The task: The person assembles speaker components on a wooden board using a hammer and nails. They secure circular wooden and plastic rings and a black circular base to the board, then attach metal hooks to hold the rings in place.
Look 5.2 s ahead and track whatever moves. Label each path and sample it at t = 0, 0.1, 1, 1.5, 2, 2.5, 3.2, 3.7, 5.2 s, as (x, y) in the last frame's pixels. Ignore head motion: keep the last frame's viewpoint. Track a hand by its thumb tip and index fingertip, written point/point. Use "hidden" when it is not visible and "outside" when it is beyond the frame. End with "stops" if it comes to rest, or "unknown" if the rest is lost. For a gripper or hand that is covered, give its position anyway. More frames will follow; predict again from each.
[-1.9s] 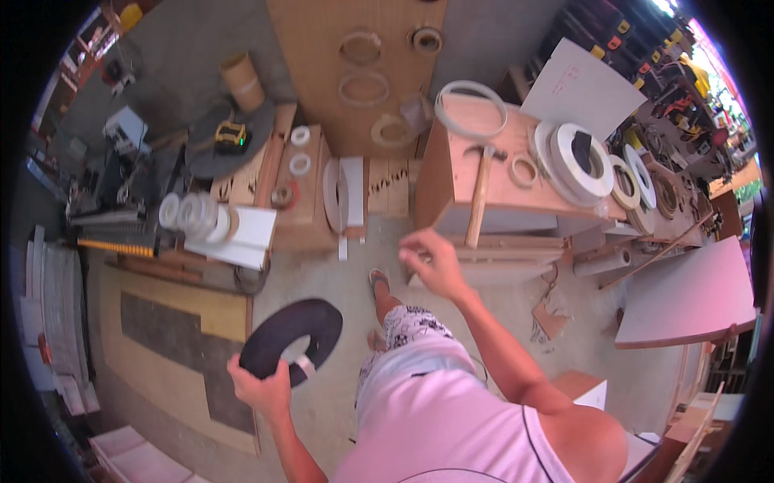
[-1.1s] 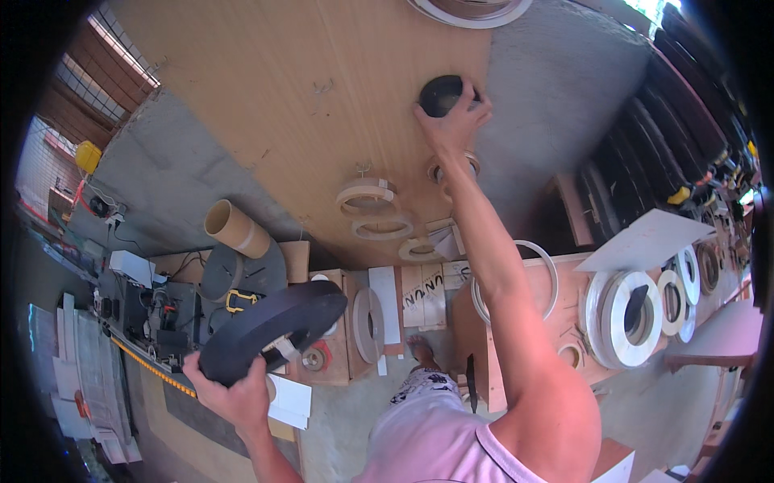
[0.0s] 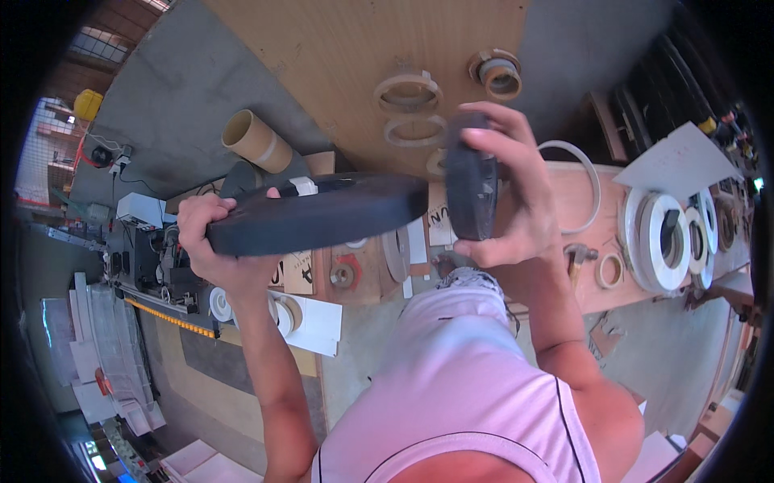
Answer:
large black edge-banding roll: (318, 214) (315, 233) (379, 245) (488, 67) (498, 4) stops
small black edge-banding roll: (472, 176) (442, 229) (409, 269) (644, 153) (597, 135) (562, 82) (510, 0) (507, 6) (505, 5)
left hand: (277, 199)/(218, 201) (276, 209)/(221, 220) (382, 214)/(370, 180) (458, 49)/(432, 7) outside (487, 0)/outside (469, 8)/outside outside (348, 100)/(338, 90)
right hand: (457, 243)/(469, 125) (459, 282)/(428, 165) (404, 310)/(390, 217) (647, 183)/(640, 127) (580, 159)/(571, 118) (527, 88)/(567, 79) (466, 7)/outside (477, 24)/outside (447, 192)/(449, 189)

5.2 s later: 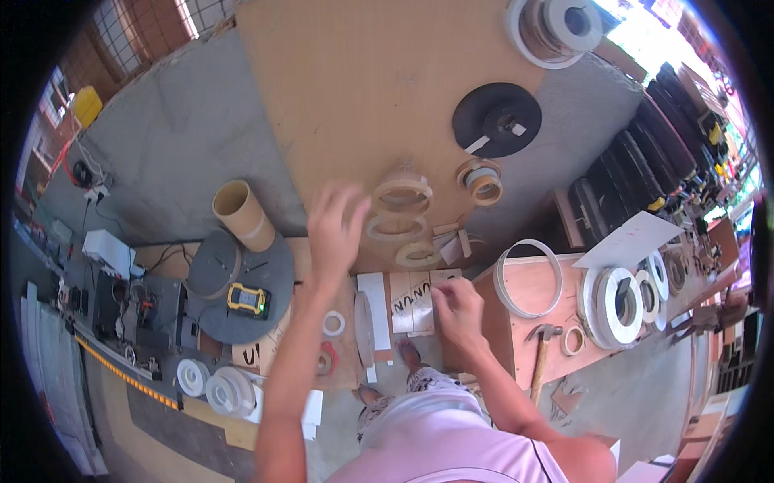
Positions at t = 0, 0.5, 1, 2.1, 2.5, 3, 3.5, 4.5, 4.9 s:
claw hammer with wooden handle: (541, 360) (541, 360) (541, 360) (541, 360) (541, 360) (541, 360) (541, 360) (523, 382) (437, 179)
bent metal wire hook: hidden (393, 91) (388, 95) (404, 86) (404, 82) (402, 75) (405, 77) (400, 77) (387, 76)
left hand: (364, 203)/(356, 192) (389, 93)/(392, 77) (399, 98)/(399, 79) (404, 115)/(394, 80) (407, 115)/(395, 79) (391, 94)/(388, 80) (394, 86)/(396, 76) stops
right hand: (439, 291)/(441, 289) (561, 350)/(564, 352) (545, 355)/(551, 357) (386, 111)/(392, 96) (384, 104)/(390, 97) (388, 86)/(391, 87) (446, 240)/(450, 230) (511, 384)/(512, 381) (427, 191)/(421, 182)

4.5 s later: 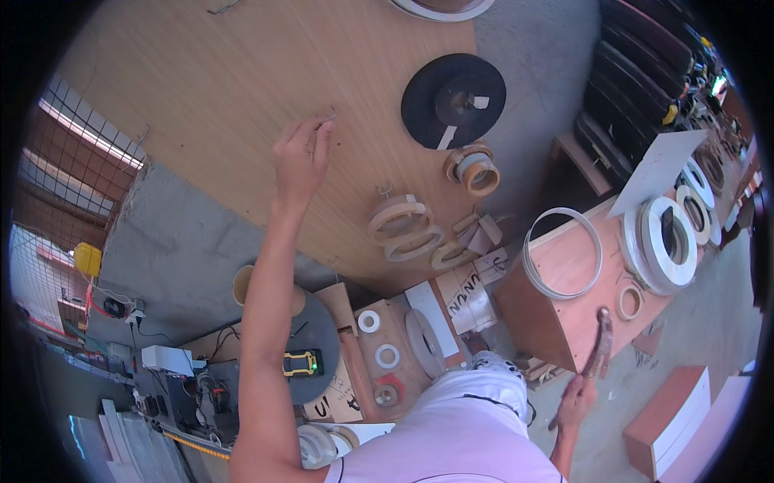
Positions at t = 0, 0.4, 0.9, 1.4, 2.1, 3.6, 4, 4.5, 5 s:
claw hammer with wooden handle: (587, 372) (422, 202) (376, 163) (396, 159) (385, 191) (445, 269) (543, 331) (601, 357) (598, 336)
bent metal wire hook: (324, 122) (309, 128) (307, 126) (318, 118) (316, 117) (332, 107) (336, 117) (334, 118) (328, 120)
left hand: (327, 125)/(325, 120) (325, 123)/(323, 119) (327, 124)/(323, 120) (331, 123)/(330, 120) (331, 129)/(320, 117) (345, 116)/(341, 110) (330, 108)/(328, 108) (329, 108)/(326, 107) (323, 115)/(321, 115)
right hand: (575, 377)/(577, 371) (418, 218)/(409, 210) (381, 170)/(376, 156) (394, 170)/(391, 146) (383, 198)/(392, 185) (446, 281)/(454, 281) (528, 337)/(538, 334) (593, 354)/(600, 358) (591, 344)/(600, 340)

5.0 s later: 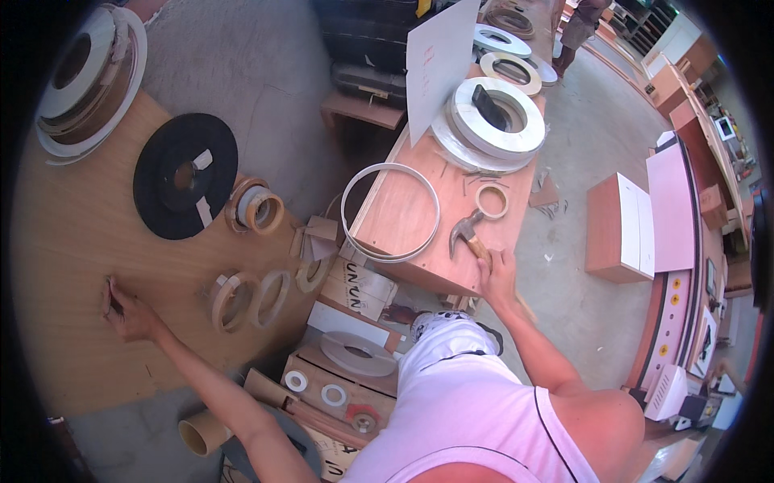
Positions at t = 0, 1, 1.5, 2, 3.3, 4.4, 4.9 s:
claw hammer with wooden handle: (481, 254) (467, 240) stops
thin grey edge-banding roll: hidden outside outside outside (329, 460) (285, 397) (120, 279)
thick stack of white edge-banding rolls: hidden outside outside outside (323, 449) (309, 420) (334, 422)
left hand: (112, 282)/(112, 281) (364, 349)/(363, 344) outside (358, 482)/outside outside (311, 424)/(280, 416) (337, 420)/(310, 424)
right hand: (481, 262)/(488, 252) (363, 291)/(386, 284) (352, 382)/(344, 375) (382, 456)/(379, 449) (335, 467)/(332, 463) (281, 390)/(265, 371) (123, 274)/(119, 249)

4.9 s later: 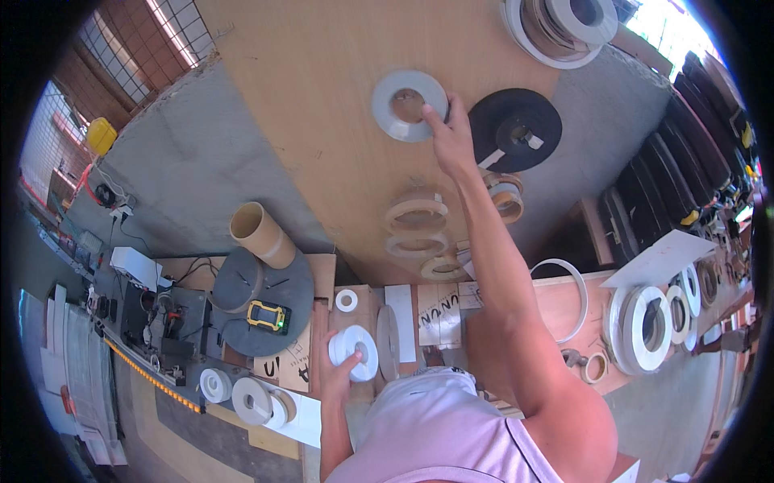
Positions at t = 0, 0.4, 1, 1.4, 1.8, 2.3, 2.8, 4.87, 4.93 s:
thick stack of white edge-banding rolls: (353, 353) (344, 365) (324, 310) (335, 274) (380, 223) (408, 161) (402, 108) (389, 118) (389, 118)
left hand: (360, 355)/(336, 332) (349, 370)/(324, 345) (297, 330)/(309, 287) (301, 285)/(321, 247) (342, 227)/(359, 200) (365, 166)/(316, 139) (371, 105)/(347, 103) (257, 411)/(258, 432) (258, 404)/(257, 425)
right hand: (422, 108)/(432, 95) (420, 115)/(444, 111) (383, 129)/(403, 76) (365, 262)/(371, 210) (402, 221)/(420, 175) (419, 189)/(445, 129) (422, 120)/(446, 89) (326, 359)/(330, 354) (322, 381)/(324, 377)

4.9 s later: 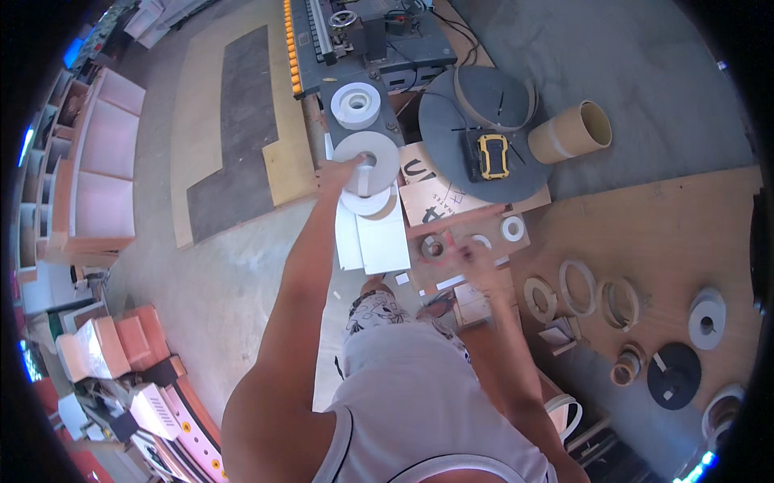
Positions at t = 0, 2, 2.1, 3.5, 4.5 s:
wide beige-grey edge-banding roll: (365, 163) (651, 231) (655, 232) (439, 233) (333, 137)
stack of small white edge-banding rolls: (356, 105) (485, 356) (487, 360) (507, 351) (338, 118)
left hand: (355, 160)/(321, 164) (644, 213)/(665, 192) (653, 215)/(672, 197) (432, 228)/(418, 196) (316, 116)/(312, 119)
right hand: (451, 252)/(453, 251) (494, 359)/(506, 354) (496, 364)/(508, 360) (515, 357)/(524, 349) (345, 114)/(367, 109)

